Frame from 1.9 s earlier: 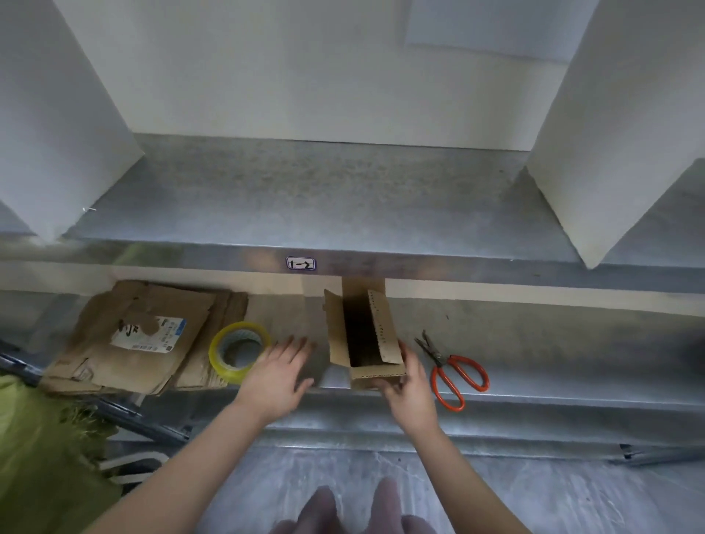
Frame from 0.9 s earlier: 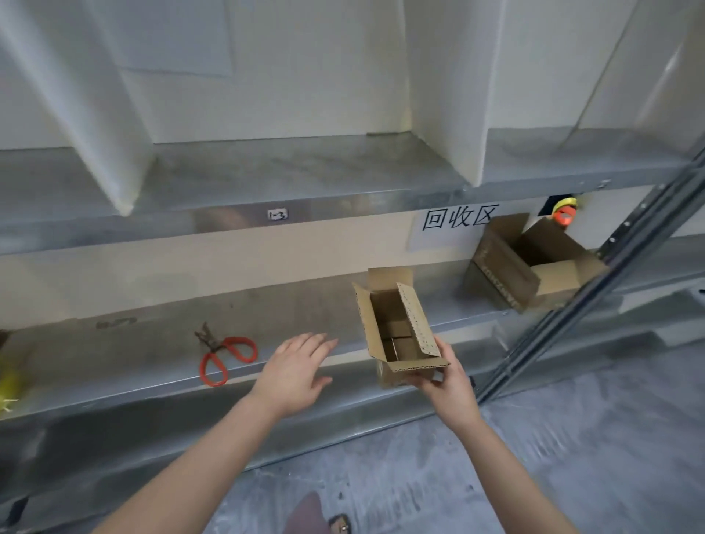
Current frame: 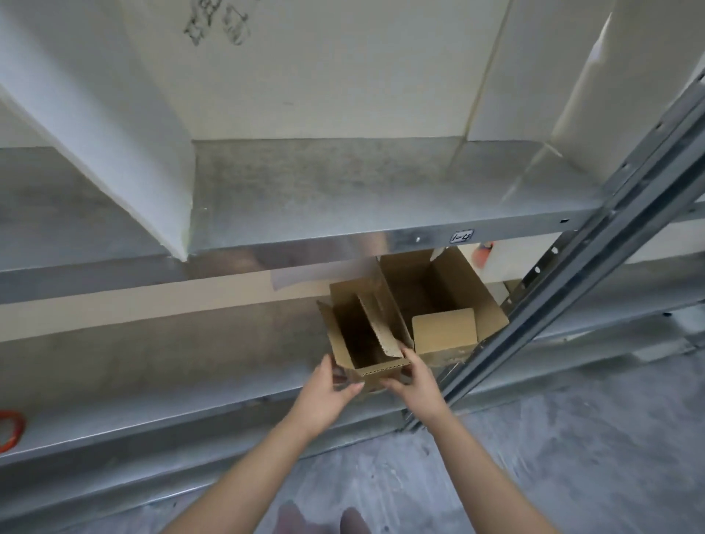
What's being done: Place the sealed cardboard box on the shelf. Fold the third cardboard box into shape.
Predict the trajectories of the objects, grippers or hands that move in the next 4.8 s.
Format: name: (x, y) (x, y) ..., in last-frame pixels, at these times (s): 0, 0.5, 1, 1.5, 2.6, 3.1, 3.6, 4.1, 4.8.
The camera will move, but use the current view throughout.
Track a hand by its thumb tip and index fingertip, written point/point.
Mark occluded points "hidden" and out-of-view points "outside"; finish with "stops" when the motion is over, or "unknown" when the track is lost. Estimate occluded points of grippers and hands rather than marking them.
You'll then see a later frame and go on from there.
small narrow open cardboard box: (363, 333) (363, 317) (367, 317) (367, 317) hidden hidden hidden hidden hidden
left hand: (366, 382)/(350, 361) (354, 352)/(348, 346) (336, 385)/(335, 354) (159, 458)/(162, 404) outside outside outside outside outside
right hand: (380, 381)/(393, 342) (380, 355)/(391, 346) (366, 383)/(389, 354) (189, 451)/(207, 393) outside outside outside outside outside

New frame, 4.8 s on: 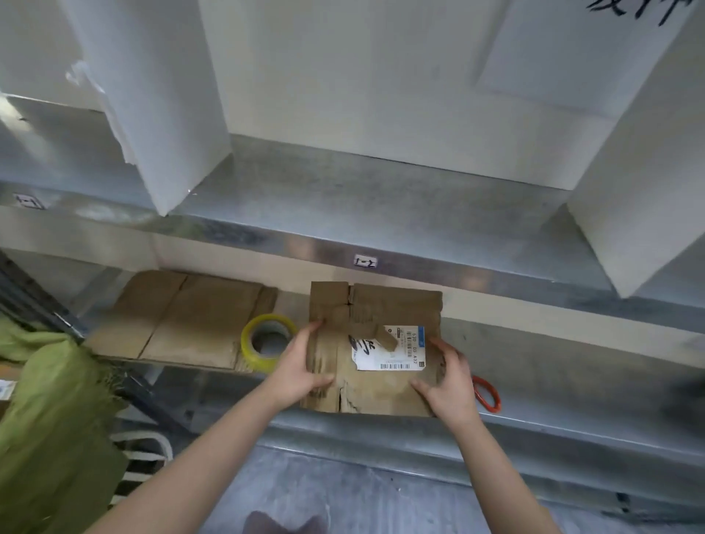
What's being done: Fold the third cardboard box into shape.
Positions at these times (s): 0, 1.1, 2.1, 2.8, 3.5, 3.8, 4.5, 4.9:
cardboard box with white shipping label: (372, 350) (418, 350) (410, 345) (412, 359) (400, 357) (399, 354) (404, 331) (404, 331)
left hand: (338, 375)/(320, 320) (388, 350)/(390, 325) (385, 326)/(384, 315) (397, 337)/(388, 325) (385, 334)/(382, 314) (379, 329)/(378, 313) (330, 350)/(321, 333) (281, 370)/(278, 348)
right hand: (412, 385)/(431, 341) (457, 363)/(465, 334) (449, 335)/(448, 316) (452, 344)/(452, 328) (441, 344)/(442, 325) (437, 340)/(437, 321) (400, 340)/(389, 323) (318, 369)/(313, 351)

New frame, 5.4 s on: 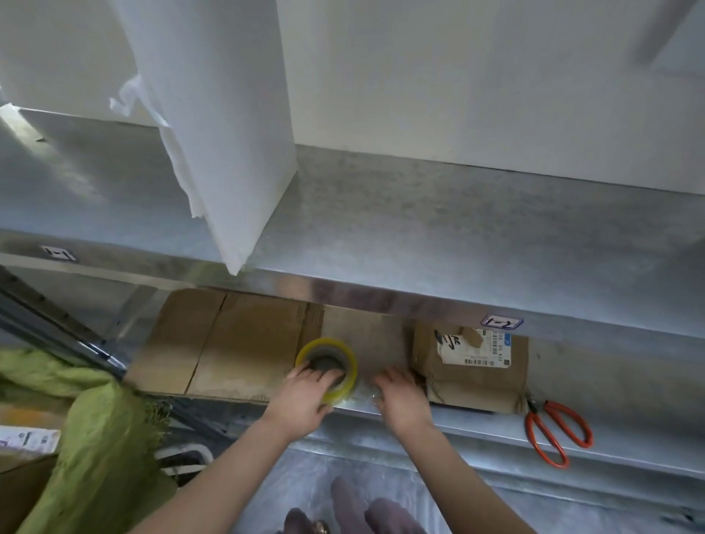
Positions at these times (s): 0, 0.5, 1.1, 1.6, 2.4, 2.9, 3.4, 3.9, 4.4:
cardboard box with white shipping label: (471, 361) (471, 361) (471, 362) (481, 375) (455, 389) (471, 383) stops
left hand: (334, 404)/(341, 370) (373, 392)/(373, 363) (456, 355)/(436, 318) (464, 358)/(432, 337) (427, 378)/(411, 348) (452, 374)/(437, 328) (453, 379)/(444, 349) (470, 369)/(457, 330) (469, 378)/(455, 338)
right hand: (376, 395)/(370, 378) (391, 396)/(388, 373) (518, 362)/(522, 338) (518, 378)/(536, 352) (513, 382)/(513, 356) (522, 387)/(536, 362) (522, 388)/(520, 368) (530, 374)/(524, 350) (522, 383)/(518, 355)

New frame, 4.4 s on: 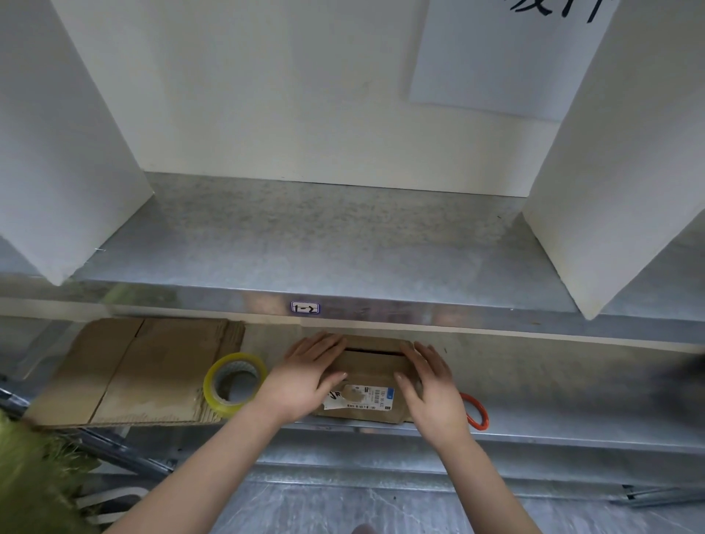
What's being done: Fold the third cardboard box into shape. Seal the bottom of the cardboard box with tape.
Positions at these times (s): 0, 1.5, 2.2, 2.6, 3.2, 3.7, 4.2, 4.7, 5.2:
yellow roll of packing tape: (236, 384) (245, 383) (214, 400) (242, 365) (332, 333) (327, 333) (349, 343) (355, 352) (353, 351)
left hand: (344, 370)/(344, 338) (230, 413)/(244, 393) (203, 400)/(214, 382) (222, 389)/(237, 350) (346, 359)/(332, 326) (349, 348)/(328, 333) (374, 358)/(364, 335) (378, 367)/(375, 323) (368, 369)/(370, 330)
right hand: (398, 371)/(401, 348) (290, 425)/(279, 385) (265, 415)/(253, 411) (289, 395)/(292, 396) (393, 343)/(396, 352) (400, 342)/(402, 352) (423, 356)/(421, 360) (420, 369)/(415, 372) (416, 360)/(426, 368)

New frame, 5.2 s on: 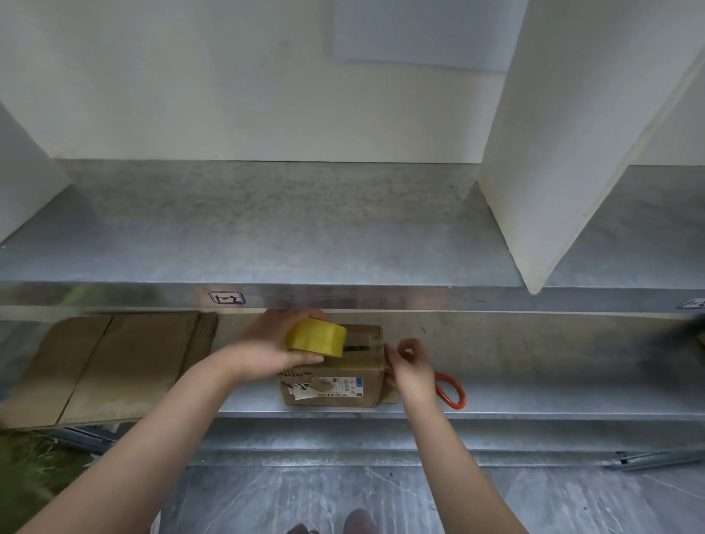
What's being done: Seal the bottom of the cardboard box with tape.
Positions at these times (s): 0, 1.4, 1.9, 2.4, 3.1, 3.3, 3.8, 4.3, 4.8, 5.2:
cardboard box with white shipping label: (334, 370) (329, 369) (329, 370) (325, 366) (319, 363) stops
yellow roll of packing tape: (317, 338) (309, 328) (312, 337) (278, 352) (222, 363) (215, 355) (220, 369) (233, 374) stops
left hand: (326, 356)/(328, 317) (328, 347)/(319, 323) (328, 360)/(325, 315) (299, 371)/(287, 329) (243, 376)/(234, 331) (239, 363)/(229, 328) (246, 367)/(239, 338) (250, 379)/(244, 348) stops
right hand: (386, 344)/(396, 351) (347, 368)/(375, 324) (355, 368)/(365, 325) (351, 369)/(360, 327) (349, 368)/(359, 325) (349, 369)/(359, 327) (346, 367)/(363, 324) (346, 368)/(363, 326) (339, 375)/(360, 326) (422, 404)/(428, 391)

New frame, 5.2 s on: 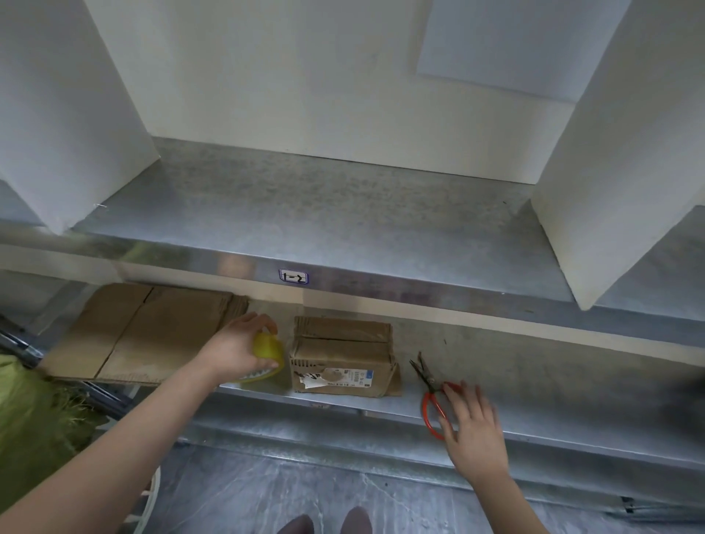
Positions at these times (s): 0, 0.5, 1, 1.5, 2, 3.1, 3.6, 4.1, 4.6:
yellow roll of packing tape: (260, 356) (258, 357) (249, 358) (245, 353) (249, 350) (242, 351) (247, 352) (252, 359) (250, 360)
red-handled scissors: (437, 397) (444, 392) (429, 410) (263, 429) (267, 411) (285, 400) (371, 433) (430, 383) (451, 390)
left hand: (279, 363)/(275, 331) (280, 363)/(273, 331) (274, 362)/(269, 332) (268, 357)/(267, 327) (271, 357)/(272, 326) (264, 357)/(265, 329) (271, 359)/(270, 330) stops
right hand: (440, 410)/(445, 399) (459, 439)/(466, 422) (436, 442)/(452, 424) (253, 440)/(286, 425) (263, 406)/(279, 412) (268, 404)/(298, 398) (355, 449)/(378, 429) (428, 398)/(444, 381) (381, 372)/(388, 342)

